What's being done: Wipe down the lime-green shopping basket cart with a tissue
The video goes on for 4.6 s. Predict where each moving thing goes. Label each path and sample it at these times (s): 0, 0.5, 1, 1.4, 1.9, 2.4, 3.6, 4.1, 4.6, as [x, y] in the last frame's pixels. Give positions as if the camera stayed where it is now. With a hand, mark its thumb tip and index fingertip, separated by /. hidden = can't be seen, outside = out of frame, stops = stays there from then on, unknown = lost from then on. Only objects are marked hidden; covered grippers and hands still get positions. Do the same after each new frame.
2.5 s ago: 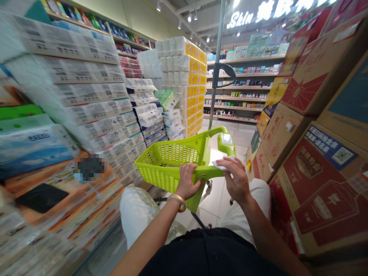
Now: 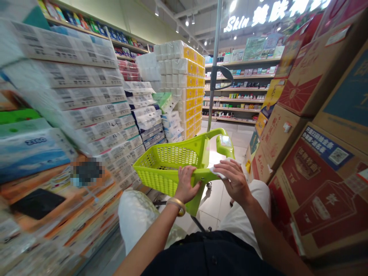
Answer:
lime-green shopping basket cart: [180, 162] [182, 162] [186, 158] [187, 155] [188, 155] [190, 156] [191, 156] stops
white tissue: [218, 170] [224, 169] [204, 175] [208, 162] [205, 162] [205, 158] [196, 153] [204, 160] [204, 163]
left hand: [199, 180]/[197, 171] [195, 178]/[194, 172] [176, 166]/[178, 161] [206, 175]/[199, 164] [198, 173]/[194, 169] [197, 179]/[192, 175] [191, 179]/[187, 175] [188, 177]/[184, 174] [188, 178]/[183, 175]
right hand: [219, 174]/[213, 171] [223, 169]/[217, 170] [206, 182]/[196, 179] [212, 167]/[203, 162] [208, 166]/[199, 163] [204, 160]/[196, 160] [196, 152]/[197, 158] [201, 165]/[193, 163] [204, 172]/[195, 165]

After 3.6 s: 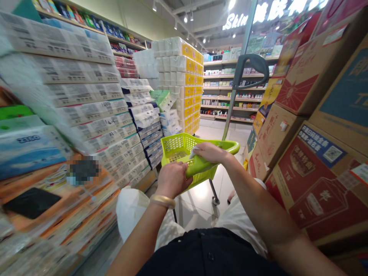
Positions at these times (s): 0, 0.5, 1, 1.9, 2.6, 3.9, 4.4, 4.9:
white tissue: [194, 152] [202, 159] [203, 162] [202, 163] [218, 152] [212, 157] [215, 156] [217, 156]
right hand: [194, 150]/[196, 157] [199, 163]/[191, 161] [203, 170]/[194, 164] [201, 171]/[192, 165] [215, 155]/[210, 152] [212, 164]/[205, 158] [216, 161]/[210, 156] [218, 161]/[213, 155]

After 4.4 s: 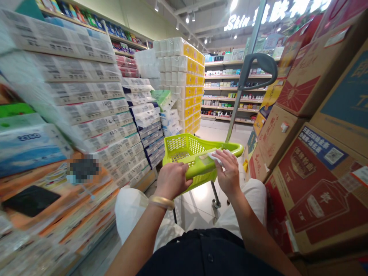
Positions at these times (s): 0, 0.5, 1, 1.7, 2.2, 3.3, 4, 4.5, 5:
lime-green shopping basket cart: [193, 156] [193, 156] [192, 155] [193, 155] [193, 156] [193, 155] [193, 155] [191, 156] [185, 158]
white tissue: [215, 156] [217, 156] [217, 156] [207, 161] [212, 158] [212, 158] [207, 161] [213, 157] [219, 156]
left hand: [189, 179]/[185, 175] [190, 179]/[185, 175] [190, 179]/[185, 175] [189, 178]/[185, 175] [189, 179]/[185, 175] [190, 179]/[185, 175] [188, 179]/[184, 176] [186, 179]/[181, 176] [173, 177]/[167, 172]
right hand: [216, 162]/[210, 156] [218, 161]/[213, 155] [216, 162]/[211, 156] [208, 169]/[201, 164] [214, 164]/[207, 158] [213, 165]/[206, 159] [208, 168]/[199, 164] [215, 163]/[208, 158] [221, 161]/[213, 156]

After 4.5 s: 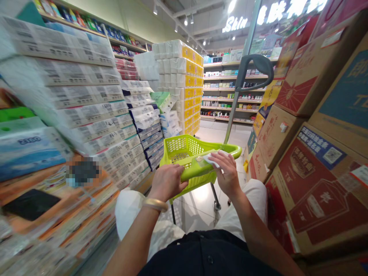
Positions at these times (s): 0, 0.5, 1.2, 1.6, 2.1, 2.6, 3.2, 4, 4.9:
lime-green shopping basket cart: [190, 158] [185, 160] [171, 160] stops
white tissue: [212, 159] [218, 158] [196, 165] [197, 166] [202, 165] [203, 165] [219, 158] [211, 162] [210, 162]
left hand: [185, 181]/[180, 177] [172, 179]/[166, 174] [187, 176]/[182, 156] [192, 175]/[186, 156] [194, 176]/[188, 157] stops
right hand: [214, 164]/[208, 160] [221, 162]/[212, 157] [198, 174]/[188, 168] [200, 176]/[190, 169] [203, 174]/[194, 167] [207, 170]/[199, 163] [219, 162]/[214, 156] [214, 169]/[207, 162] [213, 167]/[206, 162]

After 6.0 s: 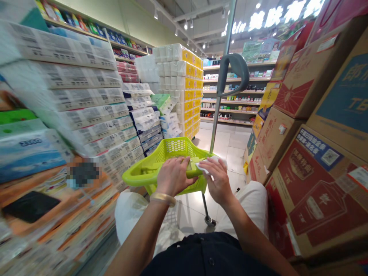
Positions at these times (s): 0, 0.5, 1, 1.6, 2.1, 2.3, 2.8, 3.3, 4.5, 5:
white tissue: [203, 166] [200, 168] [201, 168] [216, 161] [221, 162] [209, 168] [207, 169] [201, 175] stops
left hand: [197, 177]/[189, 159] [196, 177]/[190, 158] [196, 177]/[190, 158] [197, 178]/[189, 158] [196, 178]/[189, 159] [196, 177]/[189, 158] [193, 180]/[187, 161] [177, 171]/[176, 163] [193, 174]/[190, 183] [194, 174]/[189, 185]
right hand: [206, 170]/[199, 166] [201, 178]/[192, 172] [203, 176]/[194, 171] [217, 165]/[212, 160] [222, 165]/[218, 159] [211, 176]/[204, 168] [209, 177]/[202, 172] [205, 179]/[197, 175] [205, 184]/[198, 179] [205, 186]/[201, 180]

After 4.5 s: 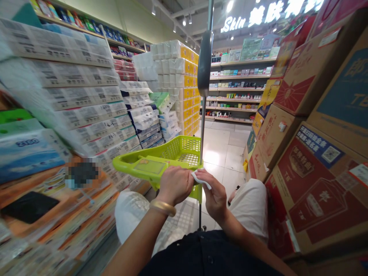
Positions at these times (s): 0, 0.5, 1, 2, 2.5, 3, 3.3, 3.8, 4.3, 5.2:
lime-green shopping basket cart: [171, 163] [171, 164] [171, 163] [171, 164] [174, 164] [183, 163] [186, 161] [186, 159] [187, 163] [186, 163]
white tissue: [200, 178] [201, 177] [200, 176] [207, 174] [206, 177] [203, 173] [207, 172] [200, 167] [200, 175] [202, 186]
left hand: [192, 173]/[189, 182] [193, 173]/[189, 184] [193, 174]/[189, 183] [194, 176]/[189, 185] [194, 184]/[185, 189] [190, 180]/[182, 188] [191, 171]/[189, 166] [189, 174]/[187, 165] [187, 184]/[185, 175] [188, 185]/[184, 178]
right hand: [205, 183]/[197, 178] [205, 185]/[200, 179] [203, 184]/[199, 177] [208, 179]/[203, 171] [206, 181]/[202, 172] [206, 183]/[200, 174] [208, 176]/[202, 169] [201, 172]/[193, 165] [196, 181]/[187, 173] [191, 188]/[187, 190]

